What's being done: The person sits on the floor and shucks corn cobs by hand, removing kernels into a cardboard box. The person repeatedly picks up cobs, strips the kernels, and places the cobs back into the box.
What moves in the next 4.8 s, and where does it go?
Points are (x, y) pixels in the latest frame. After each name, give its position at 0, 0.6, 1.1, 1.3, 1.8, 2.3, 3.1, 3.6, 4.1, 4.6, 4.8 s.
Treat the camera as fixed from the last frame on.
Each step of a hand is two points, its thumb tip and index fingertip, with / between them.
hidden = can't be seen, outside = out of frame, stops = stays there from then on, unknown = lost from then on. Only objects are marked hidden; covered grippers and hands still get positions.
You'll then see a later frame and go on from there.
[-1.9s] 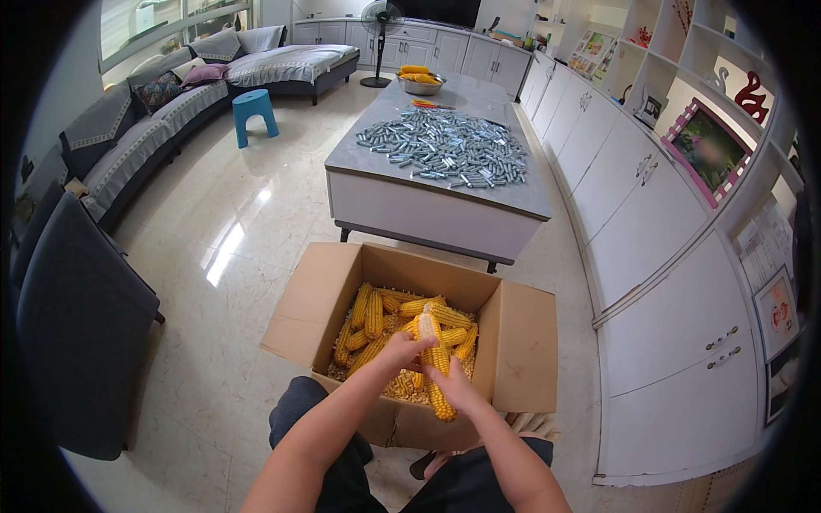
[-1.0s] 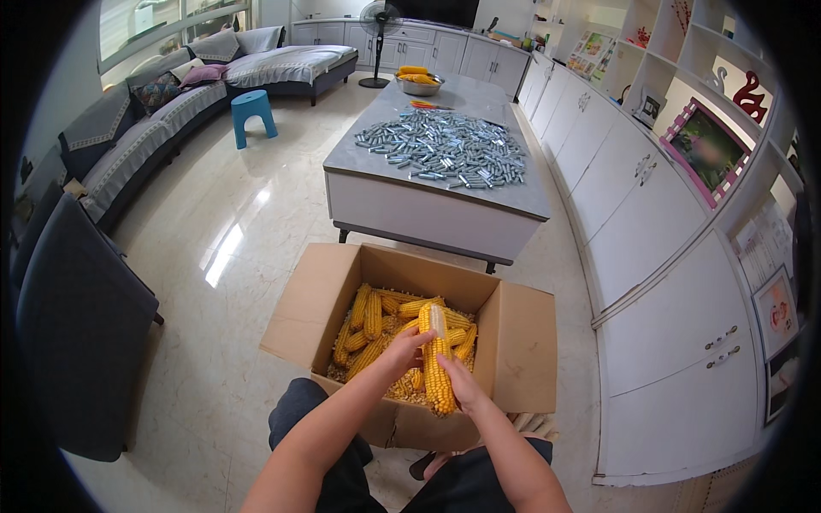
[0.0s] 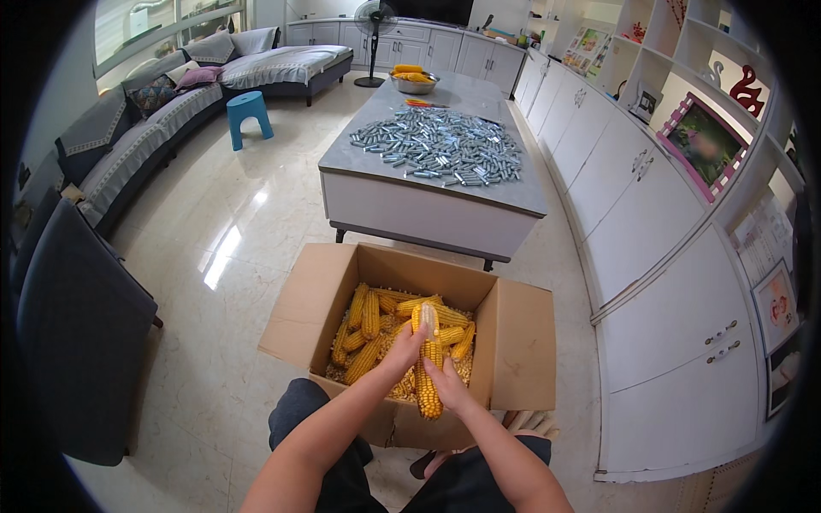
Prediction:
partly shelled yellow corn cob: (427, 359) (433, 346) (440, 330) (435, 326) (428, 338) stops
left hand: (426, 329)/(427, 324) (435, 332)/(438, 334) (447, 365)/(430, 323) (442, 362)/(427, 320) (434, 359)/(429, 335) (440, 368)/(431, 339) (444, 364)/(434, 340) (441, 365)/(435, 342) (441, 371)/(426, 337) stops
right hand: (429, 359)/(426, 349) (441, 343)/(431, 337) (453, 327)/(438, 323) (452, 323)/(436, 317) (443, 327)/(436, 321) (452, 325)/(441, 322) (450, 323)/(435, 327) (438, 329)/(429, 326) (444, 331)/(445, 321) (448, 334)/(445, 327) (449, 333)/(448, 327)

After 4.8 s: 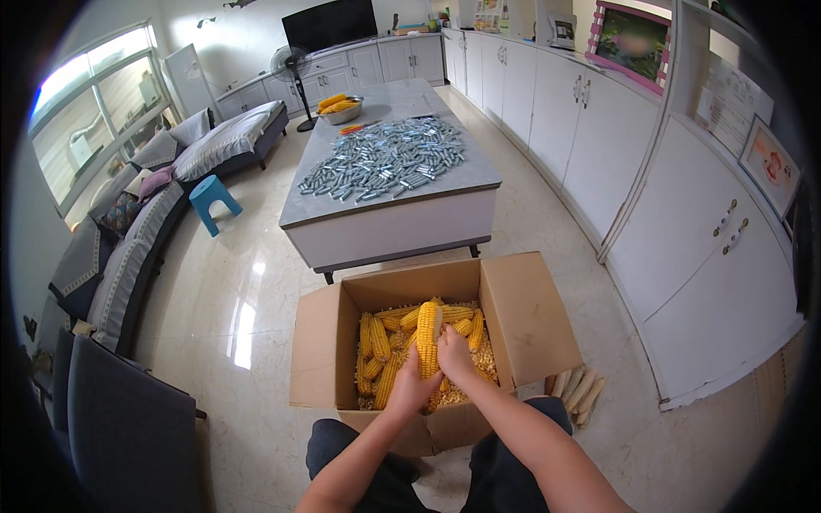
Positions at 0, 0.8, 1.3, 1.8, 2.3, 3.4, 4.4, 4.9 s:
left hand: (441, 370)/(418, 344) (424, 351)/(433, 348) (431, 354)/(437, 348) (443, 357)/(438, 342) (442, 360)/(428, 341) stops
right hand: (442, 331)/(442, 326) (439, 323)/(426, 321) (440, 322)/(427, 324) (444, 320)/(432, 326) (437, 327)/(430, 331) (441, 322)/(434, 320) (433, 330)/(427, 334) (437, 326)/(429, 330)

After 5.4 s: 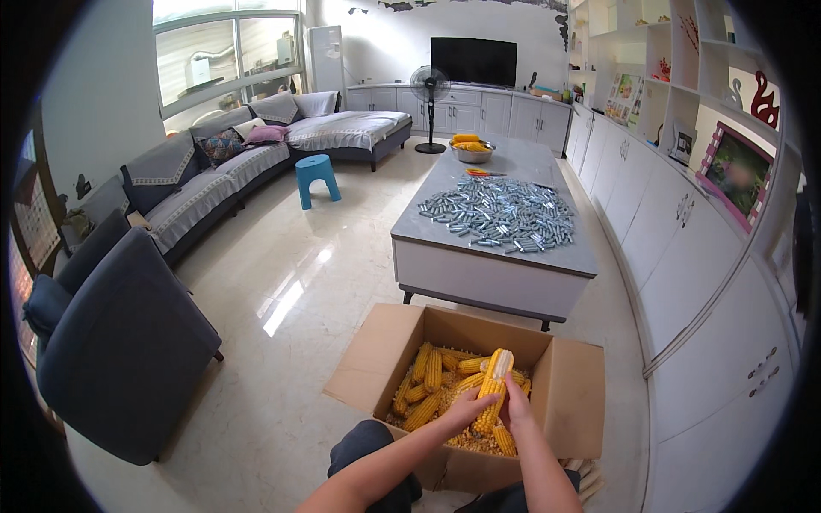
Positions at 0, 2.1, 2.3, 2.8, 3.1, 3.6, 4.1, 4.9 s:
partly shelled yellow corn cob: (493, 390) (489, 391) (489, 393) (490, 393) (491, 394) (475, 411) (480, 371) (476, 385)
left hand: (497, 396)/(498, 389) (496, 401)/(490, 389) (495, 403)/(490, 391) (495, 399)/(494, 388) (499, 405)/(493, 387) (480, 403)/(480, 407) (479, 363)/(484, 362) (474, 362)/(484, 372)
right hand: (509, 375)/(496, 372) (501, 383)/(490, 381) (498, 384)/(486, 385) (503, 382)/(488, 383) (503, 383)/(489, 382) (490, 414)/(495, 388) (476, 395)/(493, 387) (487, 391)/(481, 390)

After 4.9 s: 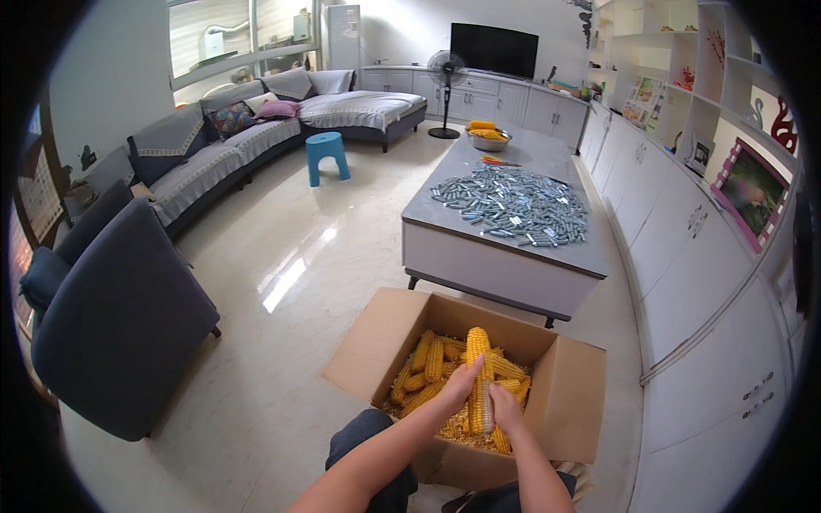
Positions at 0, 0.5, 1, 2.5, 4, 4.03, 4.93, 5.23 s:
left hand: (480, 356)/(489, 367) (482, 356)/(491, 365) (479, 352)/(488, 363) (492, 369)/(485, 362) stops

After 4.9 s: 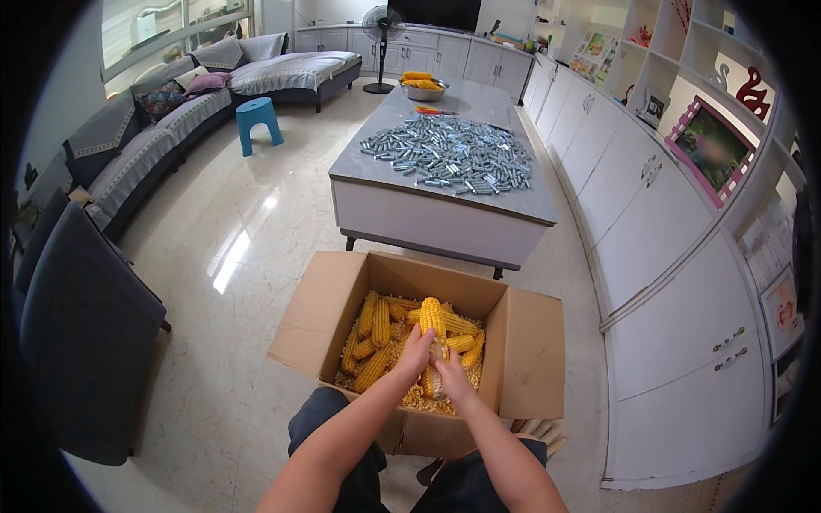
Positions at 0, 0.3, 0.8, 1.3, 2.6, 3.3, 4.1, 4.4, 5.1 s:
left hand: (433, 330)/(434, 321) (437, 334)/(435, 322) (438, 333)/(433, 326) (437, 329)/(435, 326) (440, 332)/(431, 323) (438, 333)/(433, 324) (436, 332)/(432, 320) (436, 330)/(433, 318) (423, 317)/(421, 310)
right hand: (435, 355)/(436, 343) (438, 355)/(438, 344) (429, 355)/(435, 344) (428, 357)/(439, 343) (426, 360)/(439, 344) (427, 359)/(435, 345) (427, 359)/(436, 343) (429, 358)/(436, 343) (447, 341)/(434, 342)

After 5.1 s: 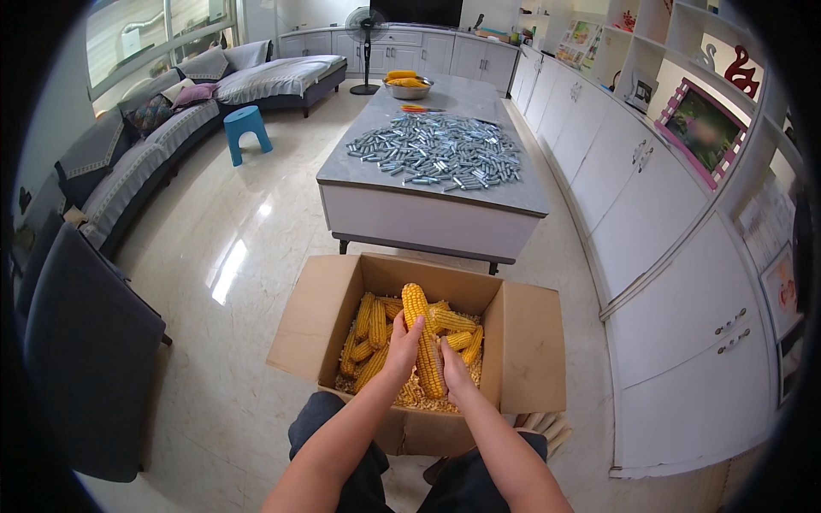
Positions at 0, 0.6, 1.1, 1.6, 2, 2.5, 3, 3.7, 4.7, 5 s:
left hand: (417, 316)/(415, 310) (418, 320)/(427, 317) (419, 321)/(429, 319) (419, 322)/(430, 318) (416, 321)/(426, 317) (417, 322)/(427, 317) (412, 319)/(425, 316) (434, 326)/(425, 311) (432, 327)/(425, 314) (434, 334)/(424, 315)
right hand: (442, 339)/(429, 341) (442, 337)/(429, 343) (440, 338)/(428, 343) (439, 338)/(429, 339) (434, 340)/(426, 341) (436, 339)/(425, 340) (437, 338)/(422, 337) (435, 349)/(432, 339) stops

